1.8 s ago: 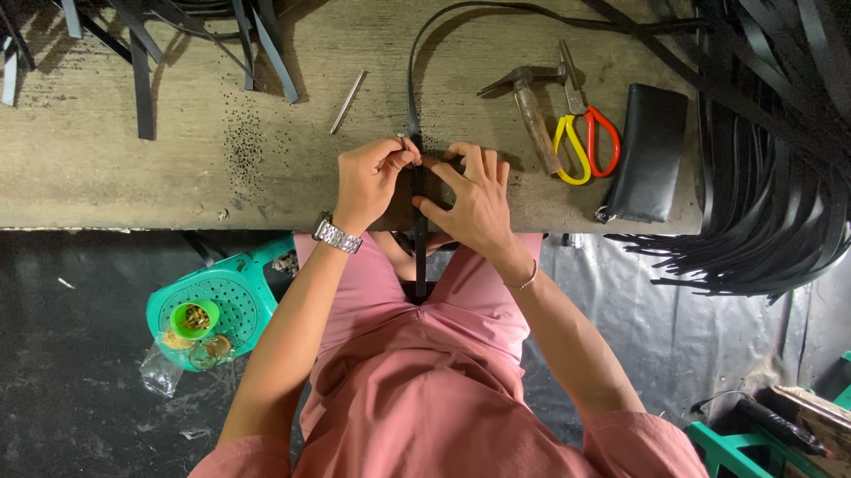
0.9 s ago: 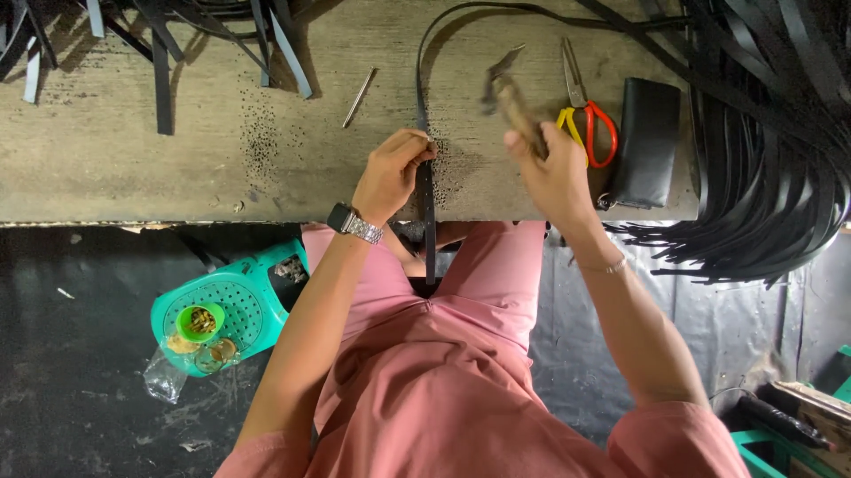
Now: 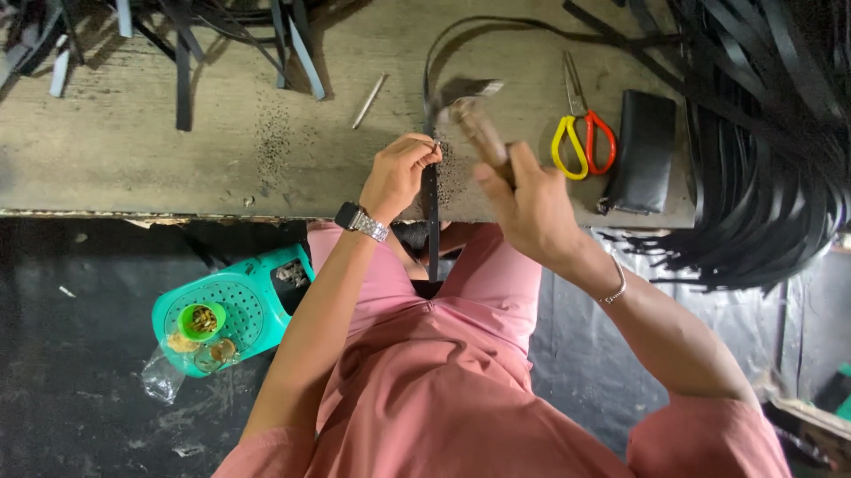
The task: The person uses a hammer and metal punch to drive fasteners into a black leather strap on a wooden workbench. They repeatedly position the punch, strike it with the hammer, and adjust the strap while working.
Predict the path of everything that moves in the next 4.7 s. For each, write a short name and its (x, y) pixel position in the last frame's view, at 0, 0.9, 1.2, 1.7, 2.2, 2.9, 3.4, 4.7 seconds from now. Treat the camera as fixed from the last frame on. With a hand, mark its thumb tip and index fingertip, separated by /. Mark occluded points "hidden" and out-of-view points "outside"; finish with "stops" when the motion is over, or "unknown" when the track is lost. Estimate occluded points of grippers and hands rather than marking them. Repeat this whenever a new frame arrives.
wooden-handled hammer: (481, 131) (519, 109) stops
thin metal punch: (436, 149) (433, 151) (433, 150) (402, 104) (407, 139) (412, 144) (414, 141) (404, 135)
left hand: (435, 153)/(436, 163) (437, 156)/(434, 161) (441, 156)/(436, 161) (403, 94)/(410, 99) (405, 131)/(416, 133) (411, 134)/(420, 140) (418, 136)/(425, 144) (397, 125)/(407, 127)
right hand: (476, 176)/(502, 181) (515, 142)/(537, 126) (434, 181)/(449, 156) (426, 191)/(434, 149) (424, 205)/(442, 158) (424, 192)/(437, 163) (424, 192)/(440, 166) (422, 192)/(443, 151)

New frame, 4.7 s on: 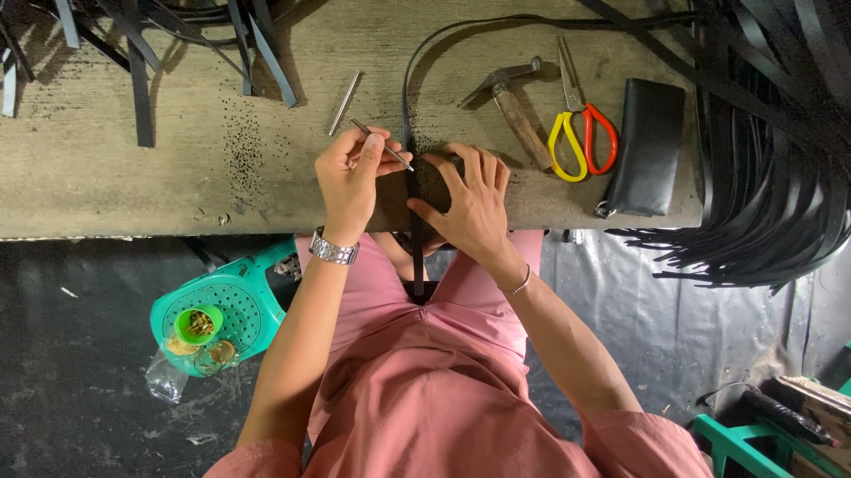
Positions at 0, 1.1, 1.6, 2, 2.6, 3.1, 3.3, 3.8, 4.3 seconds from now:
wooden-handled hammer: (515, 114) (515, 114) (515, 114) (524, 98) (457, 168) (491, 150) (465, 174) (474, 171) (512, 126)
thin metal punch: (383, 145) (398, 149) (405, 157) (410, 161) (419, 163) stops
left hand: (374, 135)/(386, 136) (403, 145)/(406, 149) (410, 159)/(414, 164) (409, 163)/(415, 172) (408, 164)/(416, 174) (409, 166)/(419, 173) stops
right hand: (407, 203)/(428, 158) (411, 201)/(428, 159) (471, 154)/(497, 128) (518, 118)/(539, 110) (467, 202)/(490, 190) (486, 197)/(507, 198) (464, 198)/(489, 202) (476, 209)/(505, 219) (504, 155)/(530, 151)

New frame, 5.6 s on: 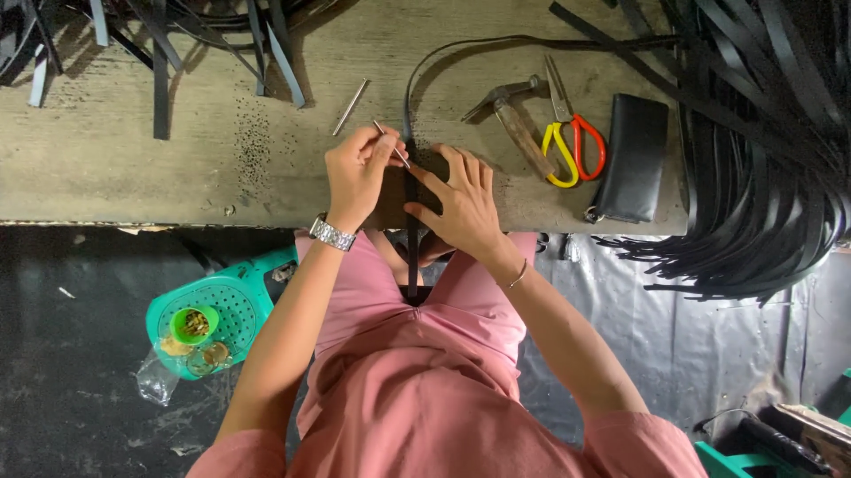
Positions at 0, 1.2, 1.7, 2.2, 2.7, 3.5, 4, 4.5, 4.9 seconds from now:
wooden-handled hammer: (515, 126) (515, 126) (515, 126) (515, 126) (488, 127) (449, 150) (444, 132) (500, 118) (517, 129)
thin metal punch: (392, 145) (389, 146) (396, 147) (404, 153) (416, 156) (417, 156) (413, 150) (412, 158) (410, 160)
left hand: (388, 133)/(394, 135) (388, 140)/(397, 151) (401, 147)/(404, 155) (412, 156)/(409, 162) (412, 160)/(412, 168) (410, 159)/(411, 170) (410, 161)/(412, 170) (410, 163)/(413, 168) (416, 164)/(413, 160)
right hand: (403, 208)/(410, 166) (405, 190)/(415, 159) (406, 189)/(416, 159) (496, 136)/(514, 116) (490, 152)/(507, 160) (441, 192)/(461, 189) (445, 175)/(469, 170) (490, 148)/(512, 143) (430, 172)/(431, 151)

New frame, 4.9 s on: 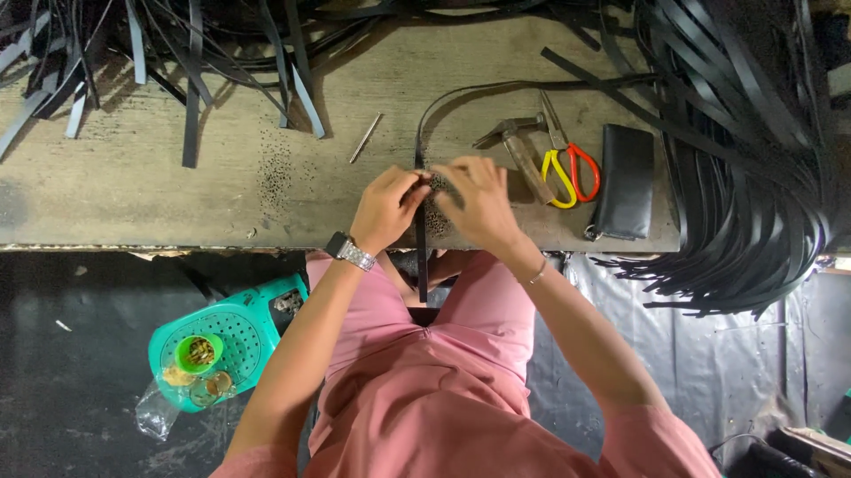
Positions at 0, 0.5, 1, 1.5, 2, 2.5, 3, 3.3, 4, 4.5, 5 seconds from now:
wooden-handled hammer: (520, 155) (520, 155) (520, 155) (520, 155) (520, 155) (520, 155) (521, 148) (463, 176) (454, 175) (482, 175) (509, 152)
thin metal punch: (422, 179) (349, 131) (404, 171) (409, 166) (409, 165) (415, 172) (420, 173) (422, 176) (423, 175) (430, 182) (427, 174)
left hand: (427, 183)/(424, 180) (342, 126)/(357, 133) (405, 163)/(411, 165) (411, 158)/(416, 165) (413, 161)/(419, 171) (414, 171)/(423, 178) (414, 174)/(425, 180) (412, 176)/(422, 185) (410, 177)/(427, 182) (414, 178)/(423, 190) (430, 181)/(427, 179)
right hand: (439, 190)/(440, 171) (413, 204)/(421, 173) (413, 227)/(421, 188) (413, 228)/(430, 186) (413, 228)/(428, 180) (505, 171)/(533, 155) (506, 180)/(520, 179) (464, 202)/(482, 198) (478, 197)/(503, 195) (475, 188)/(497, 183) (452, 187)/(458, 162)

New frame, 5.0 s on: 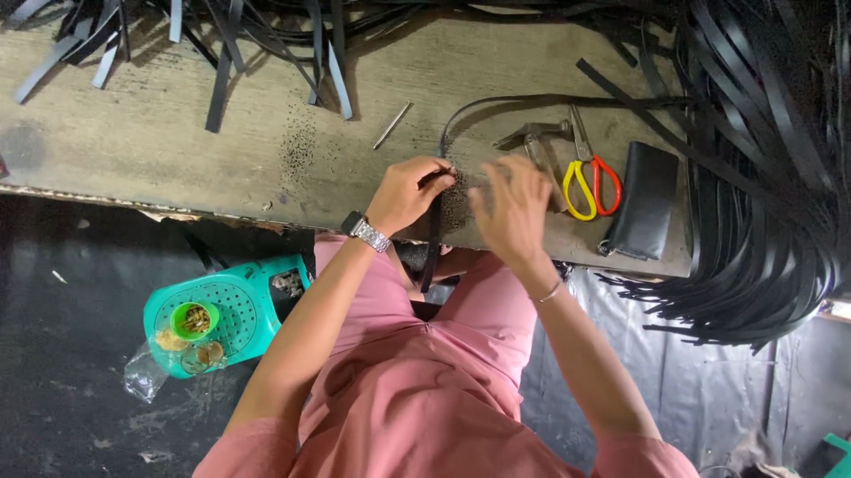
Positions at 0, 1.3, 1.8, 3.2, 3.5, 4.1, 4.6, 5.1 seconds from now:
thin metal punch: (451, 171) (433, 149) (432, 153) (422, 156) (420, 160) (421, 160) (415, 164) (406, 161)
long black leather strap: (444, 141) (449, 143) (447, 142) (430, 127) (432, 128) (432, 133) (430, 133) (422, 134)
left hand: (453, 179)/(450, 177) (433, 139)/(441, 147) (433, 154)/(437, 163) (422, 163)/(421, 171) (418, 156)/(422, 166) (421, 154)/(424, 155) (413, 157)/(419, 157) (402, 153)/(410, 154)
right hand: (474, 187)/(484, 163) (431, 232)/(439, 196) (445, 226)/(449, 195) (449, 157)/(438, 137) (435, 206)/(443, 156) (426, 204)/(438, 163) (433, 212)/(434, 166) (421, 215)/(423, 168)

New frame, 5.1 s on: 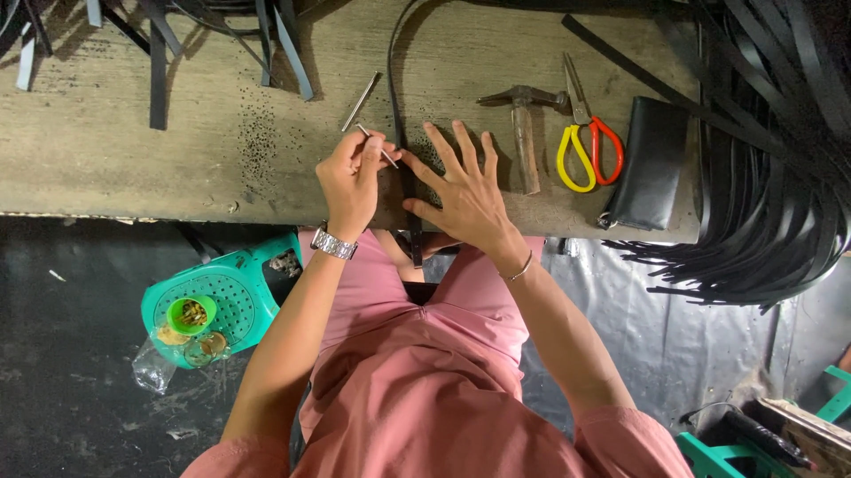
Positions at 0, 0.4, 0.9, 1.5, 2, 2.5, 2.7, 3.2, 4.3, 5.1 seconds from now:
wooden-handled hammer: (524, 133) (524, 133) (524, 133) (524, 133) (524, 133) (524, 133) (535, 124) (458, 177) (444, 183) (441, 187)
thin metal punch: (378, 146) (369, 149) (390, 152) (395, 153) (401, 152) (415, 159) (419, 159) (420, 159) (422, 159) (421, 168)
left hand: (372, 138)/(382, 137) (365, 139)/(377, 141) (388, 147)/(396, 148) (397, 148)/(403, 149) (408, 155)/(413, 161) (407, 159)/(419, 169) (405, 162)/(419, 172) (404, 162)/(415, 177) (420, 169)/(421, 168) (422, 167)/(419, 178)
right hand: (401, 205)/(399, 151) (399, 208)/(405, 151) (399, 208)/(406, 144) (399, 206)/(406, 143) (399, 206)/(410, 147) (509, 143)/(547, 124) (520, 139)/(547, 134) (453, 200)/(472, 189) (444, 202)/(464, 201) (454, 203)/(481, 210)

